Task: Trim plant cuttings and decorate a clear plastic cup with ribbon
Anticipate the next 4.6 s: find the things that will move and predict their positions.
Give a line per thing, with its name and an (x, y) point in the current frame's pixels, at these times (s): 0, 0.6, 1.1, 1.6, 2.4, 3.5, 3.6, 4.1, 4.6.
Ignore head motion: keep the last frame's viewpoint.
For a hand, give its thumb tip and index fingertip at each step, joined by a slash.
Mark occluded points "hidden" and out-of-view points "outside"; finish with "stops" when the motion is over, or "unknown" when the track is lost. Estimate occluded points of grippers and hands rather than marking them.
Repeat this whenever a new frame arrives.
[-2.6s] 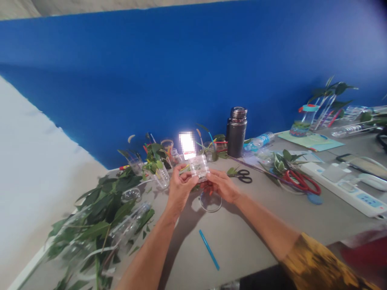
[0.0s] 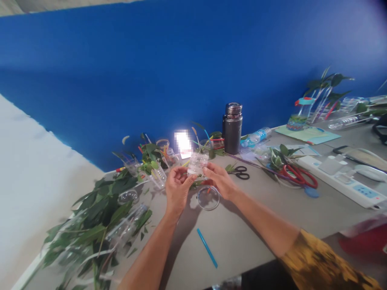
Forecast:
left hand: (196, 174)/(185, 170) (192, 177)/(197, 174) (192, 176)/(197, 182) (193, 175)/(196, 181) (193, 174)/(196, 174) (200, 177)/(197, 172) (206, 179)/(197, 172) (190, 171)/(193, 167) (187, 172)/(193, 170)

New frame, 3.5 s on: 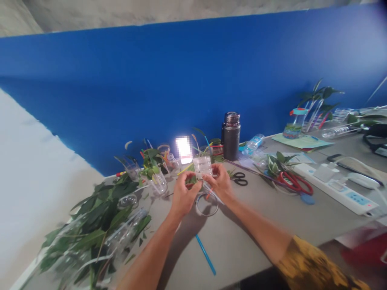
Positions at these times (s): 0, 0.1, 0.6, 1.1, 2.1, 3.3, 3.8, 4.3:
clear ribbed plastic cup: (203, 168) (204, 168) (195, 168) (193, 170) (190, 173) (186, 168) stops
black-handled scissors: (237, 178) (237, 178) (237, 178) (237, 178) (233, 182) (217, 166) (209, 177) (207, 183)
left hand: (200, 182)/(197, 176) (206, 184)/(197, 177) (191, 176)/(193, 172) (187, 176)/(193, 175) (182, 178)/(191, 173) (178, 174)/(186, 168) (182, 173)/(184, 166) (185, 174)/(187, 169)
right hand: (202, 174)/(209, 168) (202, 175)/(210, 168) (204, 176)/(204, 169) (208, 170)/(207, 172) (240, 182)/(237, 182) (210, 169)/(209, 177) (203, 178)/(208, 189) (204, 181)/(207, 190)

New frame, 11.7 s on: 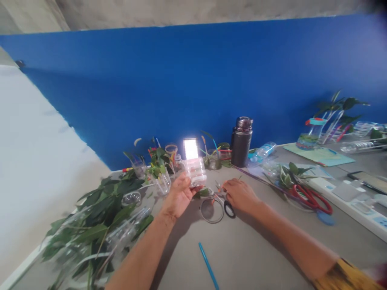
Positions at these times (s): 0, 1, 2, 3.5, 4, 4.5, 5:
clear ribbed plastic cup: (195, 172) (200, 171) (203, 175) (203, 174) (202, 174) (197, 172) (194, 174)
left hand: (190, 177)/(194, 169) (203, 182)/(198, 172) (210, 185)/(196, 174) (198, 180)/(205, 174) (200, 181)/(203, 175) (189, 175)/(200, 172) (188, 177)/(197, 166)
right hand: (229, 193)/(225, 192) (213, 178)/(211, 184) (217, 184)/(216, 191) (222, 182)/(221, 185) (213, 181)/(217, 187) (220, 178)/(225, 183) (222, 172)/(224, 176)

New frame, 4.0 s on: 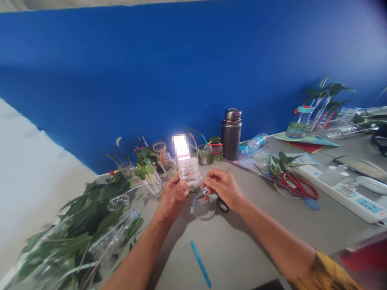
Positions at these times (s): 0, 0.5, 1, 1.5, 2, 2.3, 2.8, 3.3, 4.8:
clear ribbed plastic cup: (189, 172) (184, 170) (182, 173) (189, 171) (199, 179) (203, 177) (199, 173) stops
short white ribbon strip: (201, 181) (204, 174) (204, 174) (204, 187) (205, 205) stops
left hand: (187, 180)/(191, 173) (175, 175)/(189, 170) (173, 177)/(185, 164) (182, 175)/(191, 171) (206, 193)/(189, 169) (203, 194)/(188, 168) (191, 182)/(187, 171) (190, 180)/(195, 174) (192, 185)/(192, 181)
right hand: (201, 180)/(206, 185) (209, 175)/(214, 179) (212, 169)/(215, 172) (214, 164)/(211, 168) (205, 185)/(201, 167) (207, 176)/(203, 172) (212, 174)/(202, 175) (203, 189)/(194, 181) (197, 192)/(200, 174)

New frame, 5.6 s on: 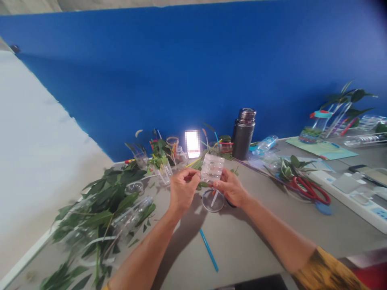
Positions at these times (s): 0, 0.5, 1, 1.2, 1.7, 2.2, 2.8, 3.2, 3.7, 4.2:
clear ribbed plastic cup: (212, 168) (213, 168) (212, 170) (213, 168) (215, 165) (222, 162) (228, 159) (216, 164) (208, 174) (193, 164)
left hand: (200, 173)/(202, 176) (198, 174)/(202, 176) (199, 176)/(202, 179) (199, 175)/(201, 178) (205, 174)/(205, 178) (196, 170)/(194, 172) (206, 180)/(202, 182) (195, 167)/(197, 172) (201, 173)/(204, 173) (184, 165)/(186, 167)
right hand: (212, 184)/(209, 170) (215, 184)/(209, 170) (213, 186)/(208, 170) (215, 184)/(208, 172) (226, 176)/(212, 172) (231, 173)/(215, 170) (237, 170)/(220, 165) (224, 178)/(213, 170) (211, 188)/(210, 170) (234, 160)/(233, 163)

